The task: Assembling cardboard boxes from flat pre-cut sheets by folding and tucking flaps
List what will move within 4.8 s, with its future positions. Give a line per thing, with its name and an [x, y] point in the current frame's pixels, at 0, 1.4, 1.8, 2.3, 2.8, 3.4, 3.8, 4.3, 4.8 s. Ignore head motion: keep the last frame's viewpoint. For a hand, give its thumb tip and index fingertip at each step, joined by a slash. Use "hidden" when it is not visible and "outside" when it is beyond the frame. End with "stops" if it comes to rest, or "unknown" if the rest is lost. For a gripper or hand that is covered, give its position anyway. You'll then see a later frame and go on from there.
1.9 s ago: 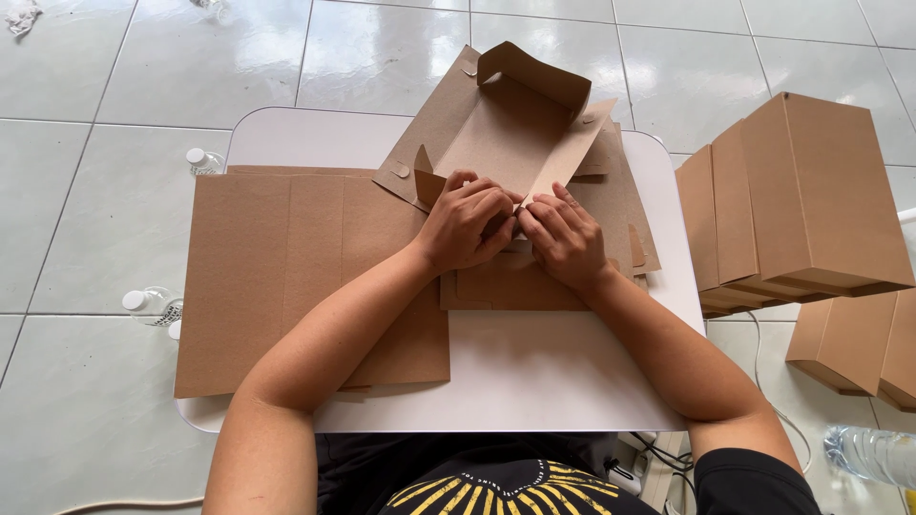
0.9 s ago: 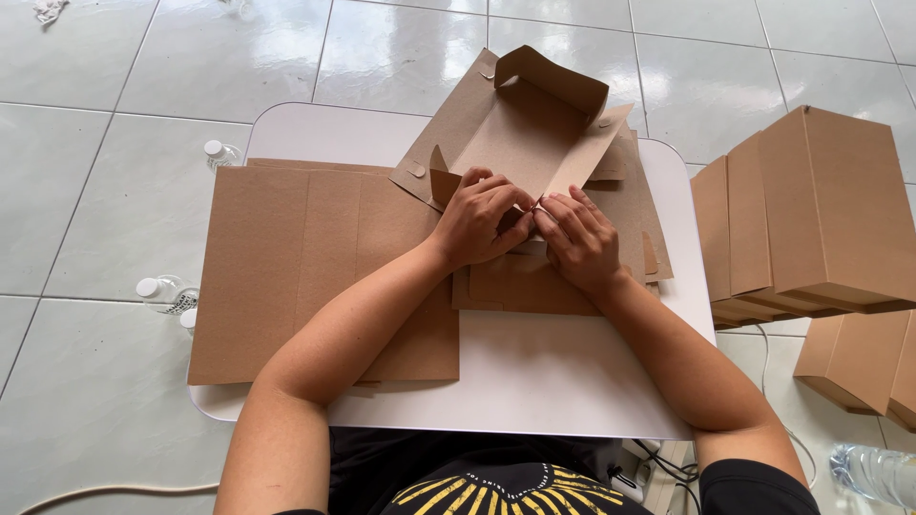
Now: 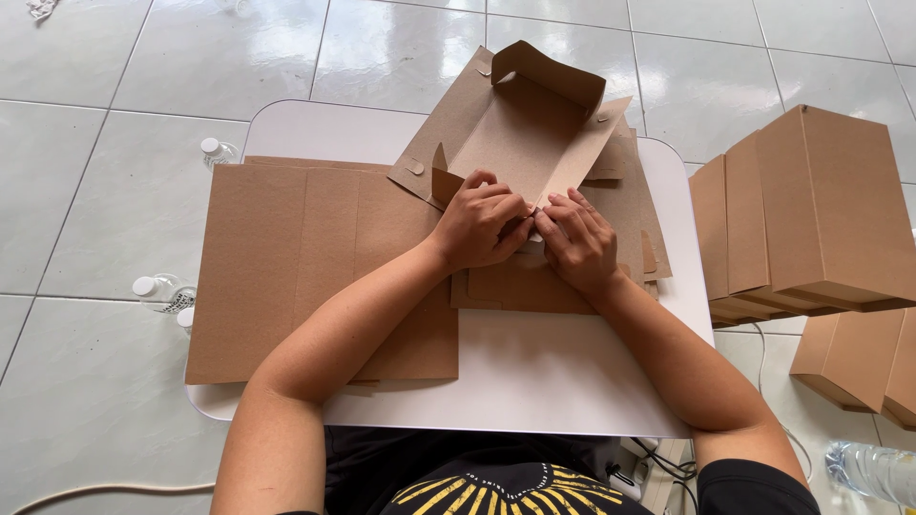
brown cardboard tray box: [515, 140] [517, 145] [518, 145] [529, 144] [546, 152] [545, 149] [535, 147] [538, 148] [523, 149]
left hand: [530, 221]/[523, 217] [523, 226]/[523, 231] [530, 253]/[521, 231] [525, 233]/[525, 223] [516, 230]/[518, 224] [520, 234]/[520, 221] [503, 215]/[500, 216] [494, 208]/[494, 212] [487, 194]/[484, 157]
right hand: [545, 225]/[537, 214] [544, 232]/[531, 221] [538, 224]/[529, 210] [535, 224]/[528, 206] [537, 225]/[522, 214] [526, 224]/[529, 223] [594, 214]/[615, 164] [638, 195]/[638, 183] [587, 202]/[590, 212]

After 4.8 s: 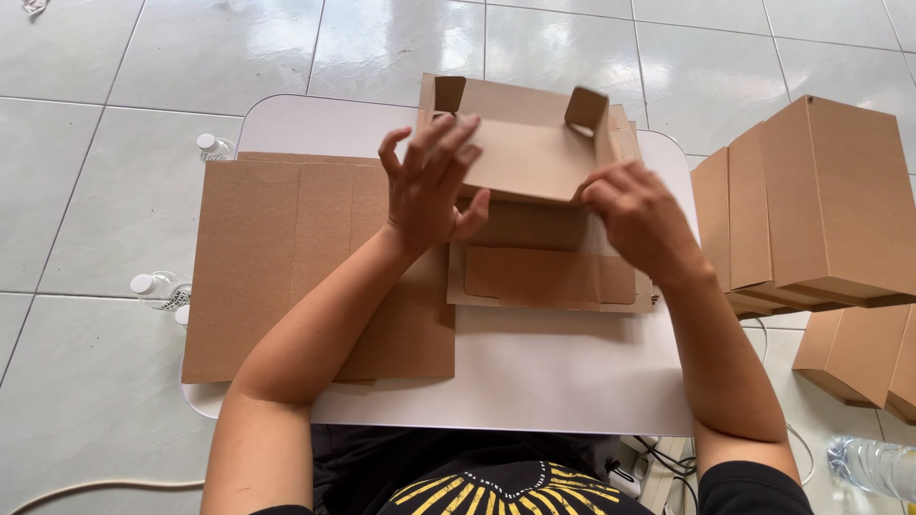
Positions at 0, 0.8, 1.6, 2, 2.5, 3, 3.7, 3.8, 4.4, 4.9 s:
brown cardboard tray box: [521, 143] [432, 185] [425, 187] [423, 187] [422, 186] [419, 181] [419, 182] [418, 184] [469, 134] [528, 152]
left hand: [484, 189]/[481, 151] [498, 229]/[501, 210] [510, 217]/[517, 208] [508, 218]/[518, 211] [503, 223]/[515, 215] [506, 217]/[515, 211] [515, 243]/[520, 227] [514, 237]/[522, 222] [509, 228]/[507, 230] [414, 138]/[467, 116]
right hand: [586, 196]/[589, 207] [534, 235]/[542, 241] [536, 234]/[532, 234] [537, 233]/[532, 233] [528, 229]/[523, 225] [537, 223]/[532, 223] [535, 222]/[533, 208] [532, 217]/[532, 208] [546, 271]/[553, 194] [639, 177]/[633, 135]

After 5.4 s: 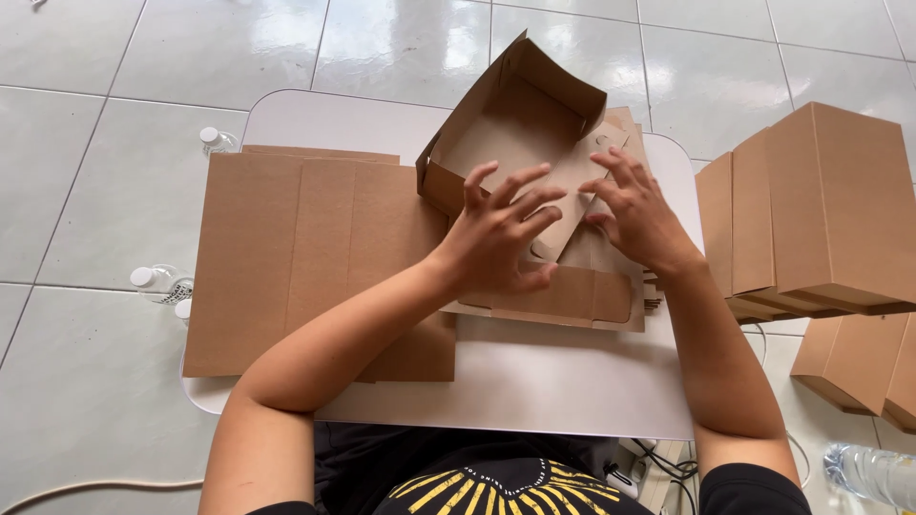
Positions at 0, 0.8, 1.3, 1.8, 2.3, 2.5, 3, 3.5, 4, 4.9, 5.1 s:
brown cardboard tray box: [518, 146] [536, 150] [548, 159] [554, 161] [551, 156] [549, 153] [551, 152] [537, 145] [537, 145] [548, 140] [534, 130]
left hand: [549, 264]/[555, 221] [501, 195]/[491, 202] [510, 213]/[506, 212] [515, 225]/[514, 217] [517, 225]/[519, 214] [519, 222]/[522, 212] [521, 227]/[527, 220] [521, 226]/[523, 219] [528, 249]/[527, 234] [523, 225]/[535, 206] [497, 204]/[506, 194]
right hand: [591, 219]/[582, 192] [581, 195]/[575, 192] [539, 237]/[531, 233] [538, 235]/[531, 234] [540, 230]/[531, 221] [542, 232]/[530, 219] [548, 238]/[535, 221] [544, 229]/[540, 224] [542, 219]/[543, 206] [523, 241]/[549, 193] [574, 204]/[612, 143]

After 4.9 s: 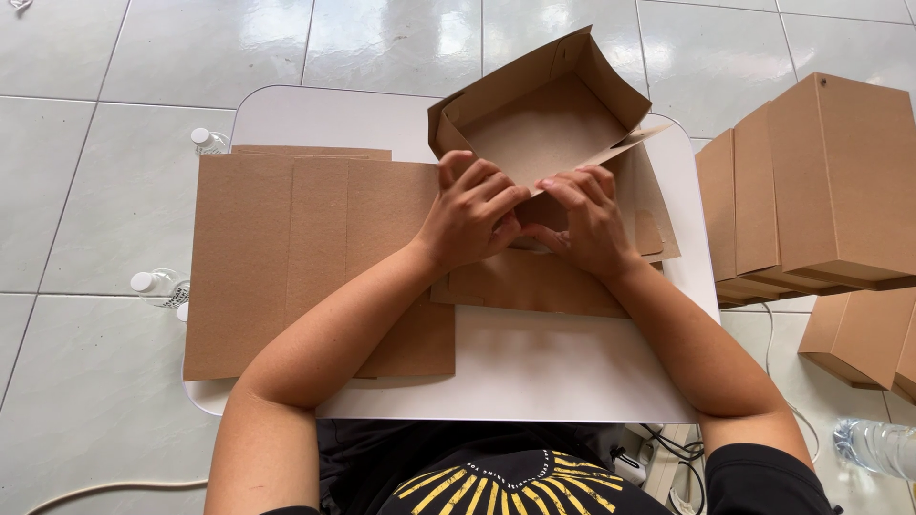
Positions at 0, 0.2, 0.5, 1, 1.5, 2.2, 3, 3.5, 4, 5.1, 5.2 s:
brown cardboard tray box: [540, 126] [525, 116] [508, 116] [504, 113] [496, 125] [477, 135] [475, 140] [475, 142] [476, 146] [464, 153] [464, 152]
left hand: [517, 215]/[529, 195] [490, 194]/[499, 184] [443, 152]/[454, 159] [523, 171]/[523, 146] [573, 159]/[580, 149] [557, 167]/[570, 157] [560, 172]/[574, 161] [559, 172]/[572, 158] [560, 173]/[568, 162] [562, 175]/[561, 183] [572, 171]/[557, 179]
right hand: [519, 231]/[543, 181] [569, 192]/[606, 127] [599, 172]/[616, 146] [597, 169]/[596, 175] [600, 164]/[594, 166] [584, 182]/[571, 183] [584, 185]/[575, 181] [583, 188]/[574, 188] [580, 187]/[574, 191] [582, 177]/[583, 165] [583, 177]/[581, 168]

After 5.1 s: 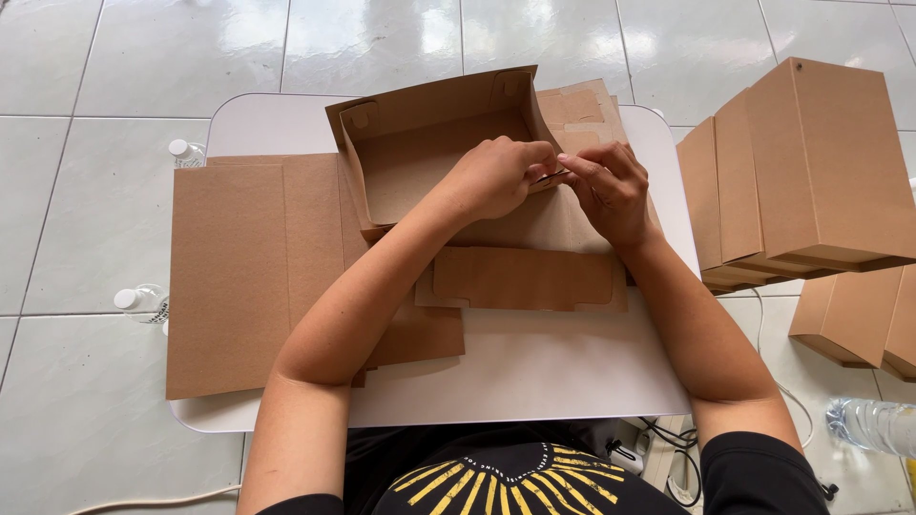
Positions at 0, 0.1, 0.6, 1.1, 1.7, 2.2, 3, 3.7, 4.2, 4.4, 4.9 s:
brown cardboard tray box: [441, 150] [441, 149] [439, 149] [440, 152] [444, 148] [532, 78] [587, 132] stops
flat brown cardboard sleeve: [372, 259] [372, 259] [372, 259] [372, 259] [372, 259] [372, 259] [362, 270] [268, 134] [409, 173] [380, 187] [371, 223]
left hand: [540, 168]/[541, 176] [550, 164]/[537, 172] [542, 170]/[541, 178] [538, 174]/[540, 184] [531, 204]/[537, 190] [512, 159]/[519, 106] [385, 166]/[357, 155] [66, 2]/[112, 47] [300, 63]/[307, 107] [316, 75]/[297, 114] [475, 297]/[453, 214]
right hand: [562, 169]/[561, 157] [562, 169]/[559, 160] [551, 174]/[552, 178] [548, 178]/[552, 184] [555, 180]/[557, 172] [575, 174]/[571, 145] [475, 321]/[465, 253] [475, 300]/[470, 216] [522, 243]/[507, 206] [493, 249]/[461, 234] [483, 260]/[445, 234]

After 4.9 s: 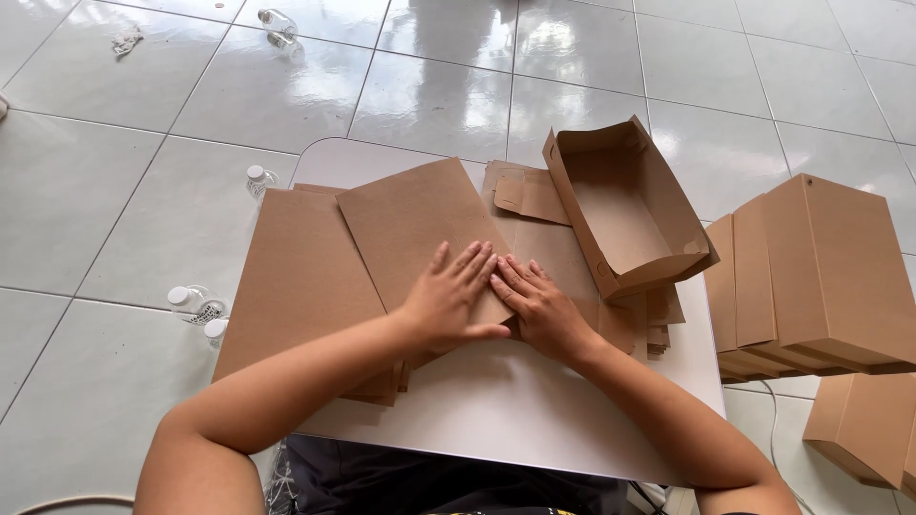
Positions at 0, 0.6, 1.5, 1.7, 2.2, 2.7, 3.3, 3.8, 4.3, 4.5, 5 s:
flat brown cardboard sleeve: [428, 257] [430, 262] [442, 251] [467, 225] [473, 232] [447, 249] [446, 251] [444, 249] [448, 248] [457, 248] [459, 237]
left hand: [508, 338]/[497, 262] [465, 276]/[451, 221] [444, 173]/[417, 163] [445, 141]/[423, 139] [420, 112]/[420, 122] [415, 177]/[390, 147] [468, 256]/[463, 221] [494, 331]/[490, 264] [448, 160]/[418, 148] [460, 145]/[433, 150] [388, 90]/[372, 146]
right hand: [516, 308]/[486, 279] [520, 306]/[490, 280] [532, 297]/[505, 271] [563, 294]/[545, 270] [537, 300]/[542, 255] [516, 308]/[480, 280] [517, 314]/[482, 281] [518, 316]/[482, 282] [523, 315]/[485, 276] [532, 298]/[502, 267] [510, 324]/[539, 265]

